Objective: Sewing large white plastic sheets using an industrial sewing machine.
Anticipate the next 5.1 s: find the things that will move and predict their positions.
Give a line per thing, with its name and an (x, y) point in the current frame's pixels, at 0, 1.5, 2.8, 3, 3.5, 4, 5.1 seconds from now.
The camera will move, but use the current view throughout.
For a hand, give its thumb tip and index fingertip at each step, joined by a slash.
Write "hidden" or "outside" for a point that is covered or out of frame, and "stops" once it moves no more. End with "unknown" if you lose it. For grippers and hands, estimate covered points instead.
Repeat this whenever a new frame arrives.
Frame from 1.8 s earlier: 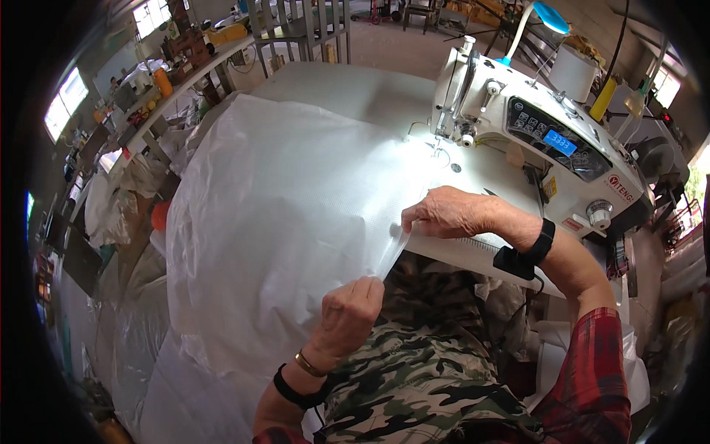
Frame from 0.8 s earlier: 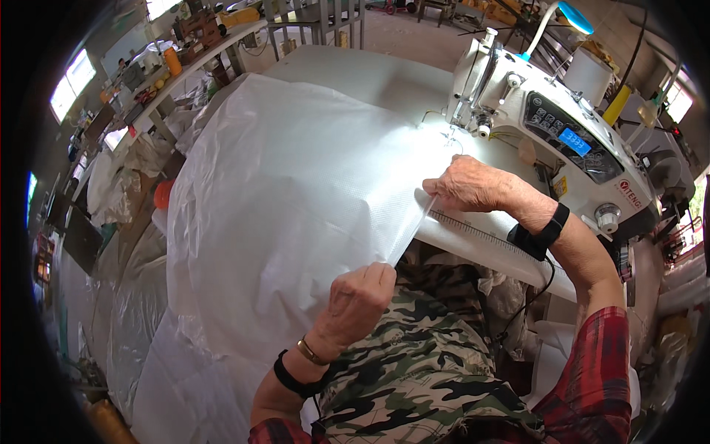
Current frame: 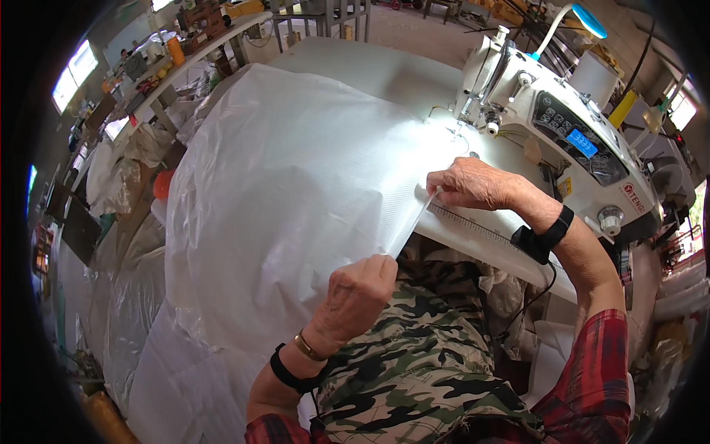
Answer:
large white plastic sheet: (294, 200) (298, 202) (306, 201) (305, 201) (308, 201) (314, 210) (323, 202)
left hand: (382, 275)/(380, 278) (380, 286)/(395, 254) (385, 251)/(384, 252) (375, 260)/(384, 247) (406, 274)/(414, 254) (422, 284)/(433, 266) (417, 241)/(420, 233)
right hand: (445, 195)/(439, 192) (441, 169)/(436, 166) (442, 171)/(438, 169) (443, 164)/(440, 164) (453, 165)/(447, 160) (447, 176)/(461, 159) (444, 171)/(442, 162)

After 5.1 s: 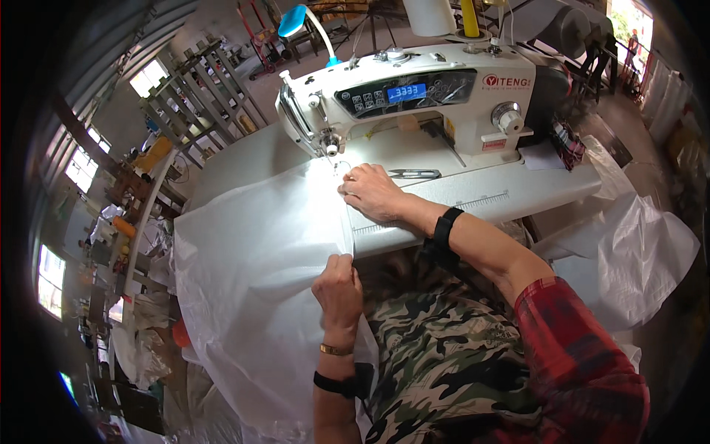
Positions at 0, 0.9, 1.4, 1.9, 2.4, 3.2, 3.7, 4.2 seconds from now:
large white plastic sheet: (272, 283) (270, 260) (262, 269) (268, 268) (298, 273) (306, 281) (302, 287) (302, 279)
left hand: (352, 267)/(349, 260) (339, 223)/(326, 204) (285, 245)/(272, 231) (285, 242)/(272, 228) (277, 253)/(271, 239) (387, 343)/(380, 312) (350, 343)/(351, 337) outside
right hand: (346, 198)/(343, 191) (350, 196)/(349, 184) (348, 285)/(356, 281) (342, 311)/(359, 319) (455, 277)/(464, 277) (372, 313)/(367, 315) (369, 328)/(369, 338) (400, 338)/(412, 351)

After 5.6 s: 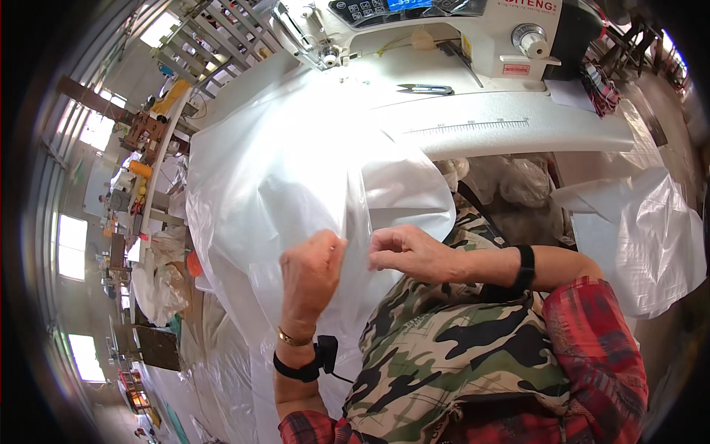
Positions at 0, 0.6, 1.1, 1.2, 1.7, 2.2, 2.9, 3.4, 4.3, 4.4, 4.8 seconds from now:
large white plastic sheet: (297, 200) (297, 200) (293, 200) (292, 202) (277, 208) (258, 188) (265, 207) (262, 225) (254, 219) stops
left hand: (342, 241)/(332, 250) (359, 251)/(364, 240) (350, 247)/(352, 249) (347, 248)/(347, 249) (368, 242)/(365, 243) (367, 252)/(369, 251) (336, 250)/(331, 253) (353, 263)/(357, 261) (344, 248)/(340, 247) (338, 245)/(335, 247) (323, 250)/(319, 245)
right hand: (371, 260)/(378, 267) (364, 285)/(365, 277) (423, 209)/(431, 195) (445, 193)/(456, 185) (392, 256)/(405, 249) (383, 283)/(382, 276) (319, 266)/(313, 255) (347, 148)/(347, 143) (354, 215)/(344, 201) (348, 184)/(344, 171) (343, 156)/(346, 143)

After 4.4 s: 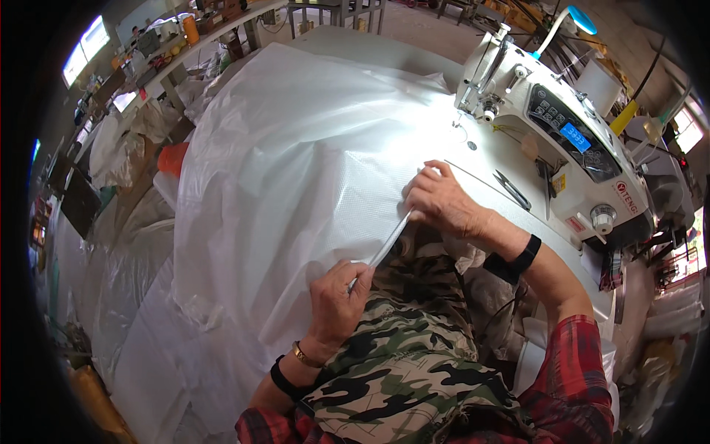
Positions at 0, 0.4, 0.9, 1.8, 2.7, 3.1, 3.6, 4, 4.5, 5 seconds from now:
large white plastic sheet: (294, 183) (295, 179) (301, 178) (319, 174) (333, 138) (330, 135) (314, 164) (326, 178) (351, 185) (384, 210)
left hand: (372, 271)/(367, 270) (356, 266)/(355, 259) (355, 273)/(358, 261) (407, 288)/(404, 290) (425, 178)/(414, 180) (436, 164)/(434, 156) (359, 153)/(362, 152) (349, 155)/(351, 151) (349, 161)/(352, 156) (402, 323)/(405, 314)
right hand: (408, 219)/(410, 205) (418, 190)/(425, 180) (427, 174)/(437, 164) (435, 169)/(448, 159) (432, 174)/(440, 152) (442, 165)/(441, 143) (368, 271)/(362, 260) (415, 337)/(418, 328) (429, 262)/(420, 247) (400, 325)/(380, 322)

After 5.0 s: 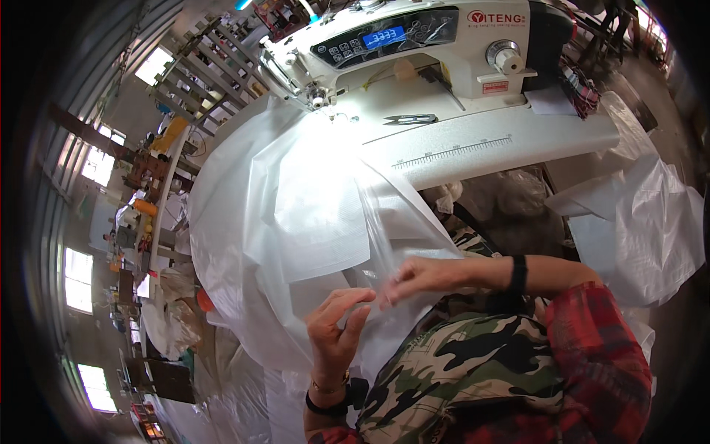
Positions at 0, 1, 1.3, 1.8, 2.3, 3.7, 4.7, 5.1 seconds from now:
large white plastic sheet: (302, 233) (308, 237) (305, 232) (301, 230) (300, 228) (276, 252) (268, 230) (269, 248)
left hand: (365, 302)/(368, 293) (362, 247)/(353, 244) (359, 250)/(364, 256) (354, 256)/(358, 255) (350, 256)/(360, 254) (367, 250)/(371, 253) (356, 268)/(354, 269) (356, 268)/(360, 267)
right hand: (392, 300)/(383, 307) (401, 333)/(409, 324) (394, 333)/(404, 323) (372, 340)/(379, 330) (388, 334)/(382, 329) (389, 311)/(392, 299) (372, 294)/(373, 287) (368, 256)/(357, 256)

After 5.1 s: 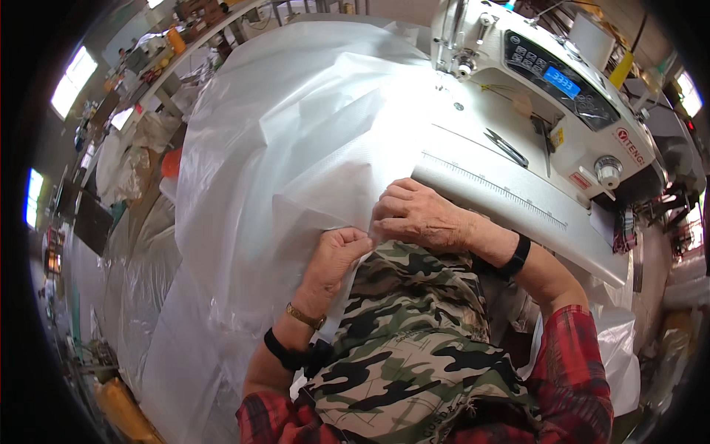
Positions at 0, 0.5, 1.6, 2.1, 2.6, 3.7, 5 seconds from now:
large white plastic sheet: (294, 161) (289, 170) (284, 165) (302, 145) (306, 139) (302, 125) (303, 115)
left hand: (368, 239)/(372, 240) (369, 245)/(370, 211) (376, 225)/(384, 206) (371, 234)/(377, 220) (377, 221)/(380, 220) (422, 113)/(416, 114) (419, 108)/(411, 110)
right hand: (394, 237)/(383, 230) (379, 240)/(379, 230) (397, 189)/(407, 175) (409, 151)/(415, 126) (413, 136)/(430, 122) (430, 115)/(429, 110) (426, 120)/(424, 112)

